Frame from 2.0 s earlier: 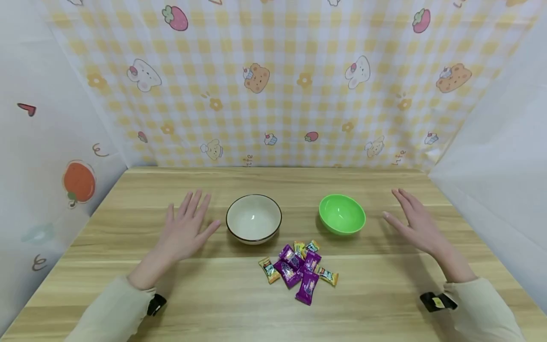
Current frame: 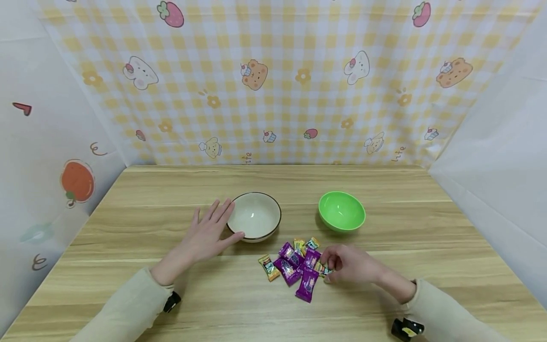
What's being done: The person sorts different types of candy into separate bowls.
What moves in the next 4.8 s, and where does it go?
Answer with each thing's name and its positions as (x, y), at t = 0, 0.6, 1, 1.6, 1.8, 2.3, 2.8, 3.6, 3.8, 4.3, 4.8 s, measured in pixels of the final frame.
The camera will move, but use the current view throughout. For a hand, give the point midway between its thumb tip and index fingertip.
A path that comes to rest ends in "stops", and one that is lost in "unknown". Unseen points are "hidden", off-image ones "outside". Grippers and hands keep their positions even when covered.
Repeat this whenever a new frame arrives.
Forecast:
yellow wrapped candy: (325, 271) (327, 271) (325, 270) (327, 258) (324, 254) (306, 243) (295, 235) (280, 219) (277, 214) (269, 205) (256, 228)
right hand: (323, 277) (324, 278) (325, 277) (326, 261) (320, 257) (304, 246) (292, 239) (277, 221) (274, 217) (265, 208) (265, 207)

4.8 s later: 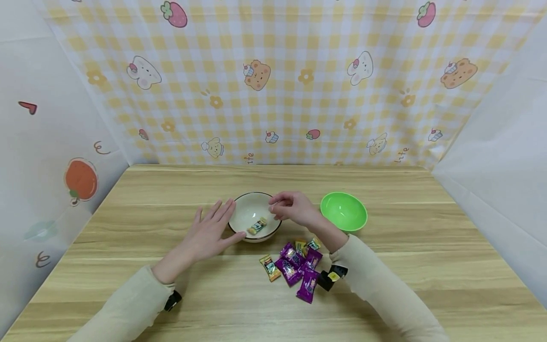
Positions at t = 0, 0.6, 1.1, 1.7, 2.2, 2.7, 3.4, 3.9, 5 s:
yellow wrapped candy: (270, 268) (270, 268) (270, 268) (267, 270) (264, 270) (264, 272) (273, 254) (283, 248) (293, 221)
right hand: (266, 207) (290, 230) (273, 261) (263, 267) (261, 273) (263, 277) (273, 259) (283, 249) (293, 223)

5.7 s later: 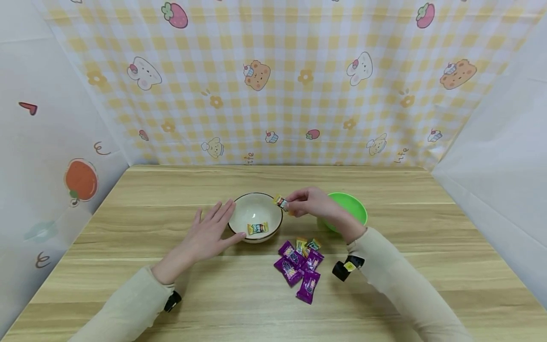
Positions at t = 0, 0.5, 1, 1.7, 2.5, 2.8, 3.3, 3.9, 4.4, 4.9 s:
yellow wrapped candy: (284, 204) (267, 210) (259, 218) stops
bright yellow wrapped candy: (302, 247) (302, 247) (302, 247) (302, 247) (302, 247) (302, 249) (303, 248) (300, 244) (298, 239) (293, 227)
right hand: (282, 206) (269, 206) (282, 210) (292, 235) (294, 247) (295, 253) (295, 253) (295, 244) (295, 239) (290, 227)

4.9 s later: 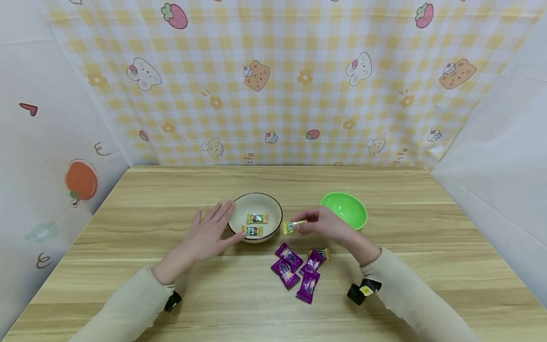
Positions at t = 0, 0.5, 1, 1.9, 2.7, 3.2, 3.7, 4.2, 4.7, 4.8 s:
bright yellow wrapped candy: (293, 227) (274, 211) (255, 224) stops
right hand: (290, 226) (273, 212) (266, 212) (306, 245) (311, 258) (312, 260) (314, 257) (314, 248) (312, 260) (312, 262)

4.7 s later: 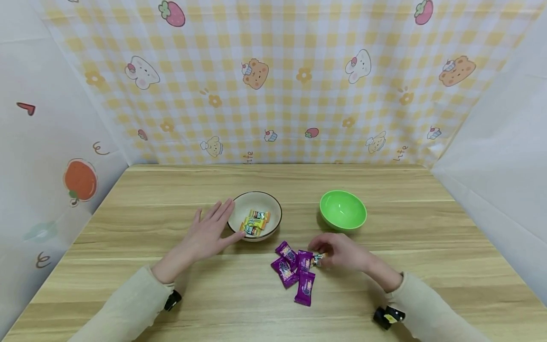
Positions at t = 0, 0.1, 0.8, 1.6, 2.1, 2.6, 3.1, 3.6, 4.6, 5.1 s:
yellow wrapped candy: (318, 258) (319, 258) (315, 239) (279, 216) (251, 215) stops
right hand: (312, 259) (312, 260) (310, 243) (276, 215) (274, 213) (305, 205) (336, 207) (346, 209) stops

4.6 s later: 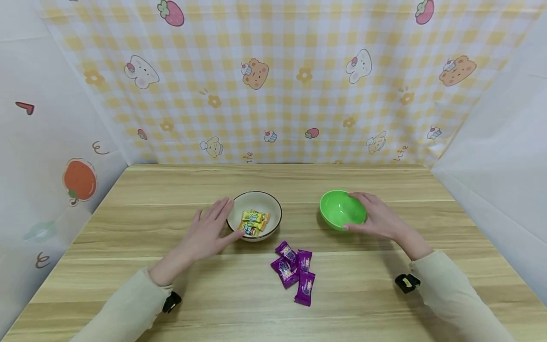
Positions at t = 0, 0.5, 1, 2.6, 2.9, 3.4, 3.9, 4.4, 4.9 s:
purple wrapped candy: (285, 272) (285, 272) (285, 272) (284, 271) (287, 263) (291, 238) (302, 223) (319, 204) (333, 202)
left hand: (235, 217) (260, 251) (273, 262) (288, 276) (293, 265) (300, 239) (309, 219) (325, 200) (337, 198)

